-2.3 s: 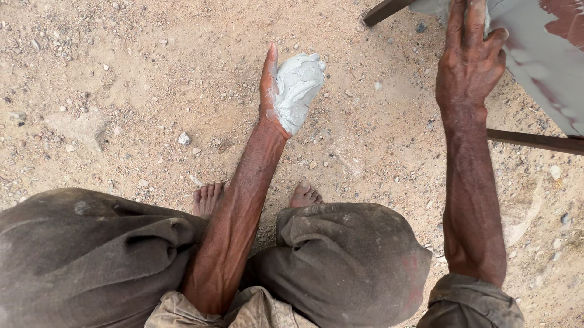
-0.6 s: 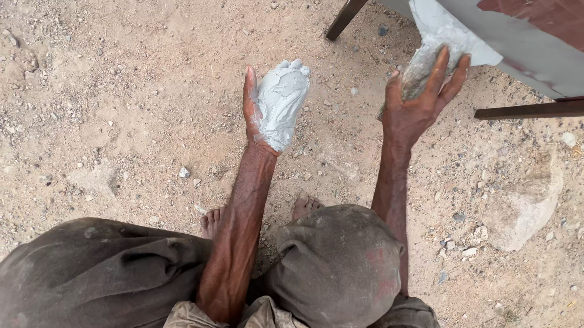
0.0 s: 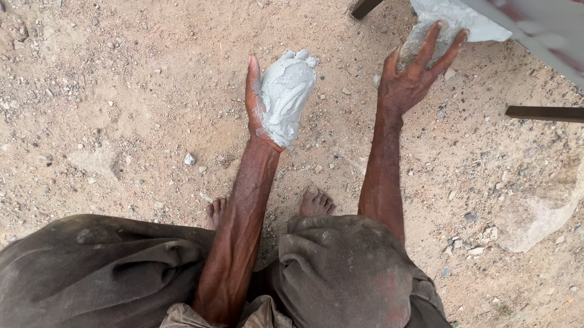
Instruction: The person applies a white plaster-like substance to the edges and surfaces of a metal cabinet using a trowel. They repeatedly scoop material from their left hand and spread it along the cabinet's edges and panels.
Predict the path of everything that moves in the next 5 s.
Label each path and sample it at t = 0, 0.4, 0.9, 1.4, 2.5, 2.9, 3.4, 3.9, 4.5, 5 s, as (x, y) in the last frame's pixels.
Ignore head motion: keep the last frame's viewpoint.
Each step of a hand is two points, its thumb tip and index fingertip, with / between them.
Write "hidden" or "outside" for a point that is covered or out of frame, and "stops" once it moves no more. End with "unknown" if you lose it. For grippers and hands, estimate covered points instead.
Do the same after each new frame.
T-shaped metal trowel: (444, 20) (428, 108) (349, 133) (341, 161) outside outside (431, 80) (438, 76) (496, 11) (422, 95)
lump of white plaster putty: (287, 97) (297, 102) (318, 92) (341, 77) (309, 90) (311, 97) (335, 99) (318, 89) (296, 100) (296, 98)
left hand: (246, 62)/(293, 53) (267, 61)/(314, 63) (273, 65)/(326, 39) (321, 44)/(348, 40) (280, 58)/(291, 48) (290, 65)/(308, 67) (304, 60)/(347, 61) (279, 51)/(330, 36) (260, 67)/(302, 58) (268, 65)/(303, 60)
right hand: (397, 55)/(437, 30) (448, 139)/(423, 111) (344, 166)/(354, 126) (353, 185)/(352, 148) (484, 15)/outside (481, 11)/outside (410, 127)/(447, 88) (402, 116)/(443, 84) (435, 42)/(483, 13) (422, 122)/(417, 97)

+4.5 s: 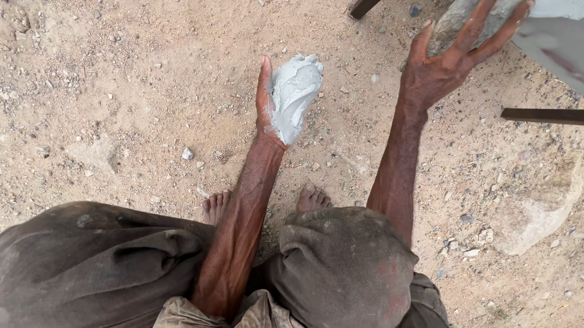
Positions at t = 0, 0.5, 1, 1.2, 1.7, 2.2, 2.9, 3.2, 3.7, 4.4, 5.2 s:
T-shaped metal trowel: (493, 11) (420, 94) (326, 127) (350, 119) (481, 21) (450, 27) (399, 110) (411, 77) (453, 64) (395, 102) hidden
lump of white plaster putty: (295, 96) (295, 94) (311, 85) (303, 78) (285, 90) (282, 95) (291, 81) (277, 84) (266, 87) (312, 77) hidden
left hand: (259, 61)/(301, 54) (267, 60)/(303, 57) (263, 66)/(312, 50) (242, 50)/(314, 24) (243, 56)/(292, 47) (243, 61)/(288, 55) (261, 45)/(299, 36) (242, 47)/(287, 39) (229, 48)/(280, 44) (251, 36)/(335, 25) unknown
right hand: (433, 42)/(480, 13) (419, 120)/(415, 96) (324, 169)/(339, 131) (344, 160)/(354, 124) (417, 49)/(475, 27) (399, 50)/(439, 26) (407, 138)/(399, 106) (403, 96)/(398, 70) (444, 76)/(451, 55) (411, 124)/(387, 84) unknown

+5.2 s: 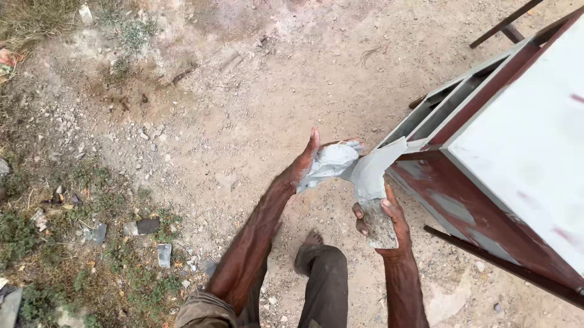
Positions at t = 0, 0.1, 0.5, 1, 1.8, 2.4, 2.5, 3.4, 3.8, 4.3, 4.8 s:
T-shaped metal trowel: (370, 184) (385, 180) (414, 211) (395, 92) outside outside outside (387, 1) (327, 31) (358, 69) (377, 84)
lump of white plaster putty: (332, 162) (349, 163) (391, 190) (371, 70) outside outside outside outside outside (397, 21) (395, 75)
left hand: (312, 129)/(356, 143) (338, 118)/(379, 137) (522, 39)/(517, 99) outside/(419, 31) outside outside outside outside outside/(419, 7) (423, 25)/(405, 48) (423, 82)/(398, 102)
right hand: (386, 205)/(375, 179) (403, 197)/(387, 171) (449, 211)/(384, 189) (455, 92)/(385, 78) outside outside outside outside/(381, 5) (308, 24)/(318, 21) (353, 61)/(353, 75) (372, 79)/(379, 89)

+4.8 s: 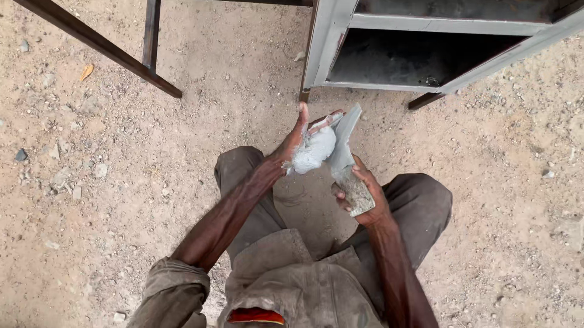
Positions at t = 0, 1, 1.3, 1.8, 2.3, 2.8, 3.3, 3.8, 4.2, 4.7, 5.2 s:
T-shaped metal trowel: (344, 162) (332, 154) (315, 137) (341, 157) (373, 155) (412, 26) outside outside outside outside outside
lump of white plaster putty: (314, 149) (324, 138) (297, 129) (292, 110) (283, 120) (279, 155) (269, 159) (273, 166) (273, 169) (278, 171) (280, 175)
left hand: (306, 106)/(341, 118) (230, 72)/(279, 70) (271, 105)/(318, 100) (259, 81)/(302, 72) (254, 86)/(289, 91) (270, 124)/(297, 129) (257, 129)/(285, 134) (260, 140)/(284, 143) (261, 143)/(284, 145) (266, 145)/(290, 147) (267, 147)/(290, 150)
right hand: (352, 173)/(340, 154) (370, 177)/(328, 162) (316, 181)/(315, 136) (341, 185)/(347, 142) (395, 178)/(371, 157) (364, 76)/(413, 43) (363, 27)/outside (345, 39)/(385, 8) (370, 16)/outside (351, 33)/(399, 10) (334, 18)/outside

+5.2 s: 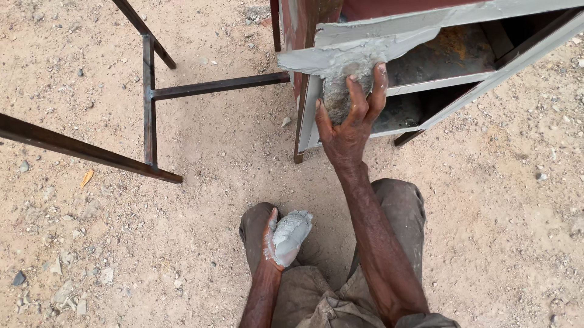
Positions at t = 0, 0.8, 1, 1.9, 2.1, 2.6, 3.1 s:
T-shaped metal trowel: (349, 66) (365, 74) (380, 66) (382, 51) (377, 51) (387, 183) (359, 190)
lump of white plaster putty: (291, 236) (295, 234) (295, 234) (298, 234) (295, 236) (296, 198) (288, 183)
left hand: (273, 211)/(295, 209) (278, 210)/(302, 209) (278, 209)/(302, 206) (279, 209)/(303, 208) (279, 211)/(302, 210) (258, 179)/(301, 161) (241, 172)/(283, 140)
right hand: (314, 97)/(349, 77) (332, 107)/(364, 83) (344, 109)/(381, 88) (344, 94)/(381, 74) (342, 96)/(376, 74) (422, 203)/(387, 181) (373, 227)/(364, 189)

